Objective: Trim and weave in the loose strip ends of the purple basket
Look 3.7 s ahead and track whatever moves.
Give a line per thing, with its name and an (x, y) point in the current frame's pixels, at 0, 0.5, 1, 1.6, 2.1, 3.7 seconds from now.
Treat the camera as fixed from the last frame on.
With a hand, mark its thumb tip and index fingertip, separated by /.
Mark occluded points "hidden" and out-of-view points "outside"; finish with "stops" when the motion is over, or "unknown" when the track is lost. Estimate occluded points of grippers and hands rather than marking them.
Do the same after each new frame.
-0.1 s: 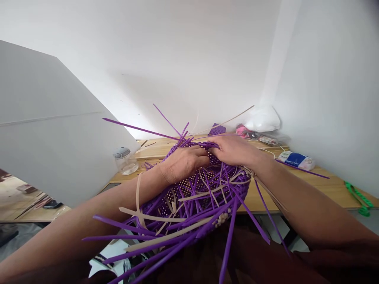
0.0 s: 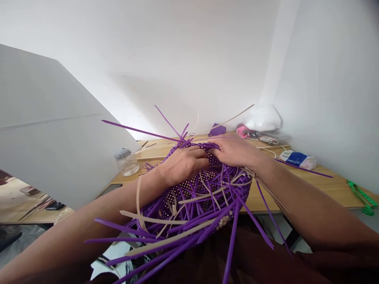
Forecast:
left hand: (204, 163)/(208, 168) (198, 159)/(199, 163) (195, 154)/(201, 158) (198, 150)/(201, 152) (196, 149)/(199, 150) (197, 150)/(197, 152)

